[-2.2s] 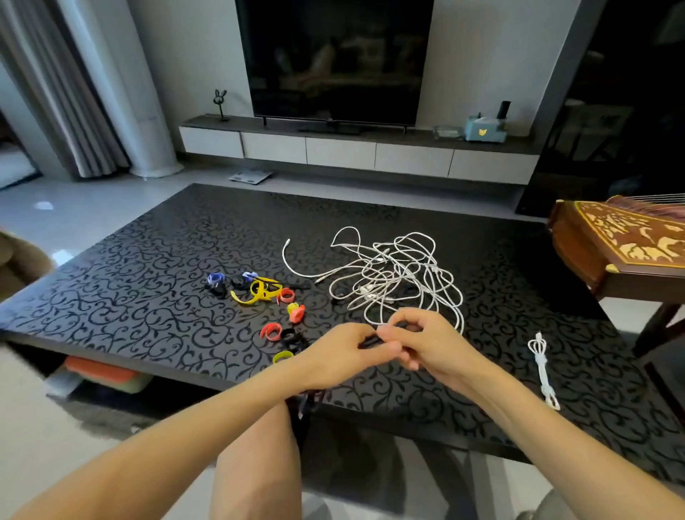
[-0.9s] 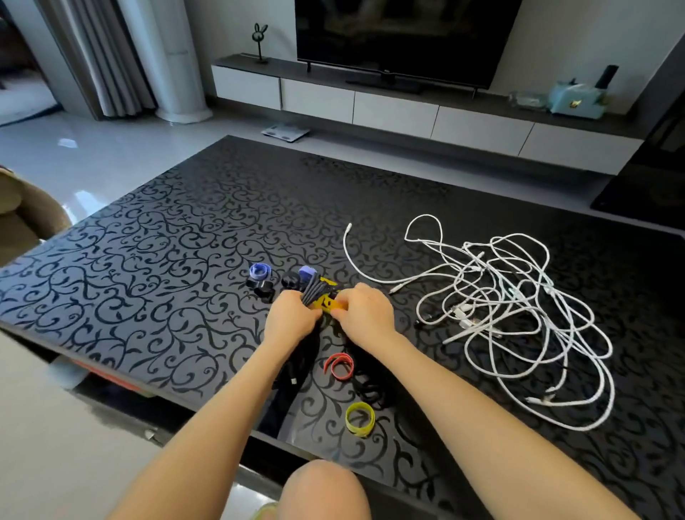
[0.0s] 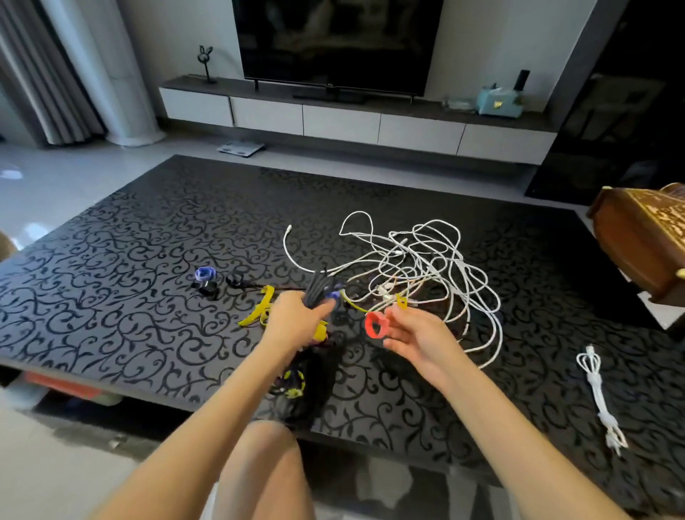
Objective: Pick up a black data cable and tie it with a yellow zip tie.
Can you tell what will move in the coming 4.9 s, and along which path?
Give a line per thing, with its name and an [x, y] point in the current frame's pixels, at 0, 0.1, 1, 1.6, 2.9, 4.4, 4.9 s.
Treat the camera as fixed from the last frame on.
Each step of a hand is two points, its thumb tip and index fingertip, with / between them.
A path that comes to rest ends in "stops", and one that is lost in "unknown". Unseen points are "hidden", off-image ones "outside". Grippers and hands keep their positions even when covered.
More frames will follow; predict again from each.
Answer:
black data cable: [306, 327] [329, 342] [337, 358] [395, 362] [469, 406] [525, 385] [537, 405]
yellow cable tie: [396, 302] [405, 311] [440, 317] [468, 361] [556, 355] [681, 434] [678, 452]
red cable tie: [376, 325] [374, 329] [394, 359] [407, 379] stops
blue cable tie: [334, 298] [338, 300] [373, 313] stops
left hand: [334, 301]/[323, 317] [361, 312]/[344, 330] [370, 344]/[368, 348] [432, 336]/[422, 346] [507, 329]/[509, 377] [550, 354]/[574, 387] [575, 402]/[542, 399]
right hand: [387, 307]/[382, 313] [387, 313]/[379, 318] [435, 331]/[426, 339] [458, 384]/[454, 391] [518, 367]/[538, 391] [574, 331]/[557, 340] [557, 343]/[559, 356]

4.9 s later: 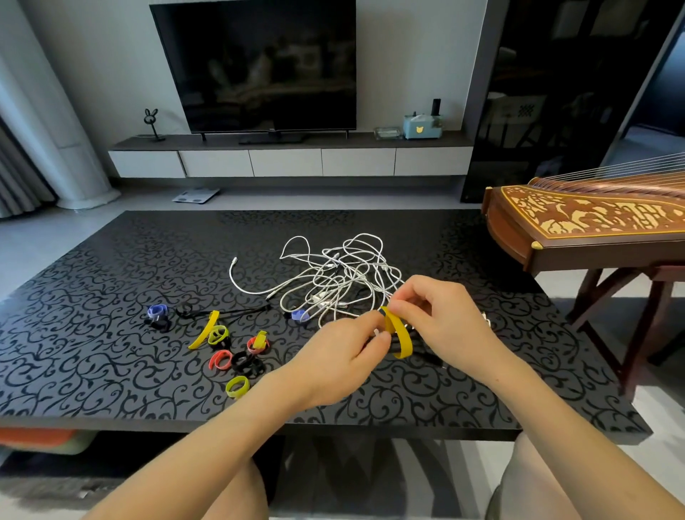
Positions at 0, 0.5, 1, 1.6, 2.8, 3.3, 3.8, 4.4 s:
black data cable: [377, 343] [350, 412] [358, 337] [365, 335] [335, 356] [348, 370] [354, 316] [356, 357]
yellow cable tie: [401, 335] [382, 398] [380, 332] [390, 331] [378, 306] [390, 310] [376, 299] [385, 285]
left hand: [390, 332]/[387, 340] [369, 392]/[361, 402] [367, 334]/[376, 327] [371, 322]/[389, 309] [381, 332]/[390, 339] [381, 323]/[389, 335] [365, 297]/[362, 320] [400, 325]/[393, 344]
right hand: [387, 300]/[388, 307] [457, 186]/[454, 201] [378, 310]/[377, 314] [381, 307]/[385, 317] [403, 311]/[403, 325] [425, 335]/[408, 322] [391, 313]/[389, 336] [407, 281]/[414, 295]

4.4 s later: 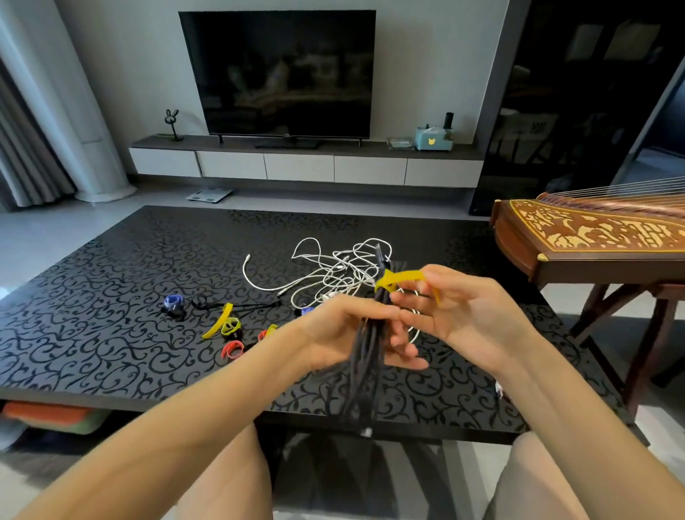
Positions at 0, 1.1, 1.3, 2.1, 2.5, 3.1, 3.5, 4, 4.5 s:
black data cable: [369, 343] [371, 299] [377, 296] [384, 282] [381, 288] [379, 353] [364, 373] [378, 364] [351, 338]
yellow cable tie: [398, 279] [397, 288] [401, 287] [411, 283] [403, 276] [430, 340] [423, 351] [386, 357] [357, 361]
left hand: [411, 316]/[403, 334] [387, 285]/[385, 278] [387, 284]/[399, 281] [393, 273]/[400, 273] [388, 264]/[393, 288] [425, 334]/[409, 359] [407, 347]/[405, 371] [385, 352]/[410, 376] [358, 318]/[366, 326]
right hand: [419, 277]/[425, 289] [415, 297]/[405, 316] [415, 303]/[419, 321] [419, 296]/[423, 315] [424, 293]/[421, 314] [418, 318]/[418, 322] [406, 320]/[412, 327] [425, 341]/[422, 326] [359, 362]/[358, 356]

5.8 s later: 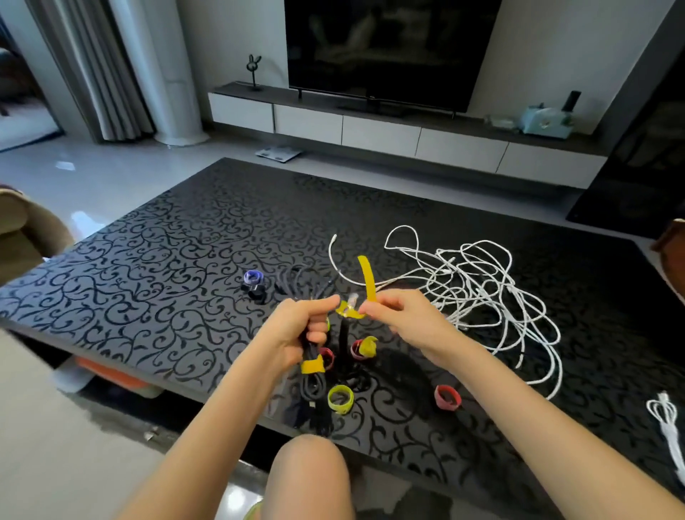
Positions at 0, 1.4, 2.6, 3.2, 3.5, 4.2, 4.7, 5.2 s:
black data cable: [309, 343] [446, 329] [560, 362] [614, 392] [641, 434] [657, 481] [605, 470] [611, 474]
yellow cable tie: [312, 366] [432, 371] hidden hidden hidden hidden hidden hidden
yellow cable tie: [368, 283] [682, 320] outside outside outside outside outside outside
left hand: [339, 304]/[328, 305] [472, 323]/[487, 310] [602, 315]/[586, 374] [648, 326]/outside outside outside [659, 429]/[651, 455] [661, 435]/[640, 457]
right hand: [359, 305]/[358, 318] [561, 310]/[536, 304] [606, 381]/[571, 402] [607, 448]/[601, 450] outside [682, 414]/outside outside/[682, 444] [663, 431]/[648, 448]

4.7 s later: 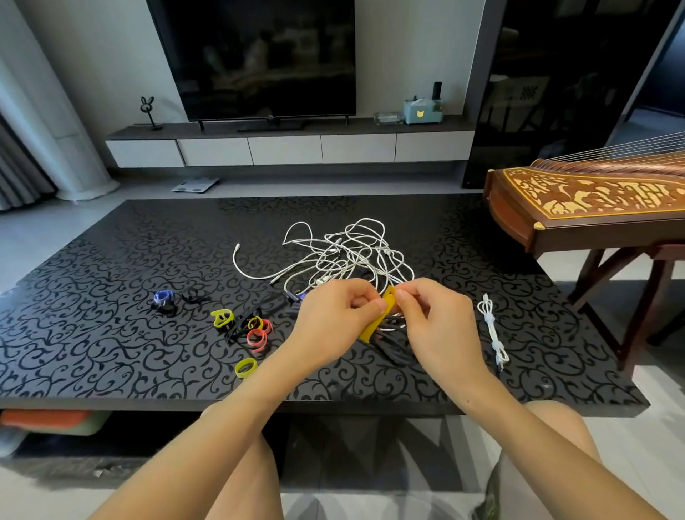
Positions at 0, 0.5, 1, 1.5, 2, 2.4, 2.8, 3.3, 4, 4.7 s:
black data cable: [359, 330] [366, 333] [377, 326] [376, 318] [383, 322] [388, 317] [396, 303] [390, 304] [384, 294] [370, 288]
yellow cable tie: hidden hidden hidden hidden [342, 350] [348, 345] hidden hidden hidden [355, 310]
yellow cable tie: [380, 311] [381, 320] [400, 314] [393, 295] [402, 303] [404, 305] [416, 296] [410, 284] [409, 286] [394, 278]
left hand: [382, 297]/[380, 313] [386, 301]/[381, 318] [382, 311]/[372, 328] [375, 297]/[383, 304] [403, 283]/[398, 285] [402, 282]/[420, 279] [394, 286]/[416, 289] [402, 281]/[396, 290] [406, 277]/[396, 302] [382, 266]/[389, 270]
right hand: [398, 289]/[389, 300] [388, 298]/[381, 311] [411, 283]/[416, 303] [402, 244]/[407, 259] [398, 255]/[406, 269] [418, 268]/[422, 274] [432, 260]/[437, 262] [424, 257]/[421, 264] [416, 275]/[418, 274] [406, 314]/[412, 308]

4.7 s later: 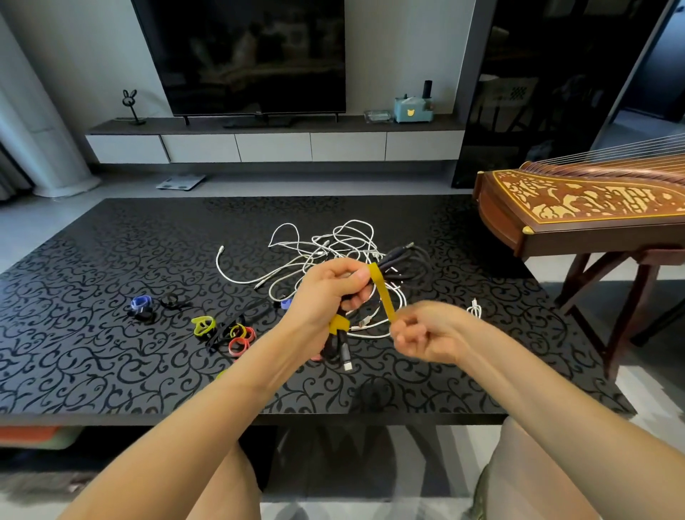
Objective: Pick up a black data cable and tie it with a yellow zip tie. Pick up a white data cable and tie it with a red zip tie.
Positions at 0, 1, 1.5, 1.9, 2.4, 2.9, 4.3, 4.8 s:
black data cable: [355, 300] [375, 295] [385, 312] [352, 289] [367, 301] [370, 321] [469, 339] [469, 339]
yellow cable tie: [339, 324] [349, 338] [354, 346] [332, 329] [343, 334] [359, 352] [482, 356] [482, 356]
yellow cable tie: [381, 288] [408, 276] [408, 285] [369, 256] [387, 272] [384, 292] [456, 319] [456, 319]
white data cable: [348, 268] [348, 268] [348, 268] [348, 268] [348, 268] [348, 268] [358, 295] [350, 223]
left hand: [367, 277]/[375, 281] [398, 284]/[401, 287] [408, 290]/[419, 301] [366, 263]/[378, 271] [379, 278]/[394, 282] [377, 299]/[378, 305] [329, 349]/[321, 337] [318, 273]/[304, 253]
right hand: [394, 324]/[399, 320] [414, 281]/[398, 300] [410, 298]/[402, 260] [405, 282]/[400, 280] [391, 281]/[387, 288] [414, 278]/[408, 282] [366, 334]/[374, 323] [371, 176]/[365, 188]

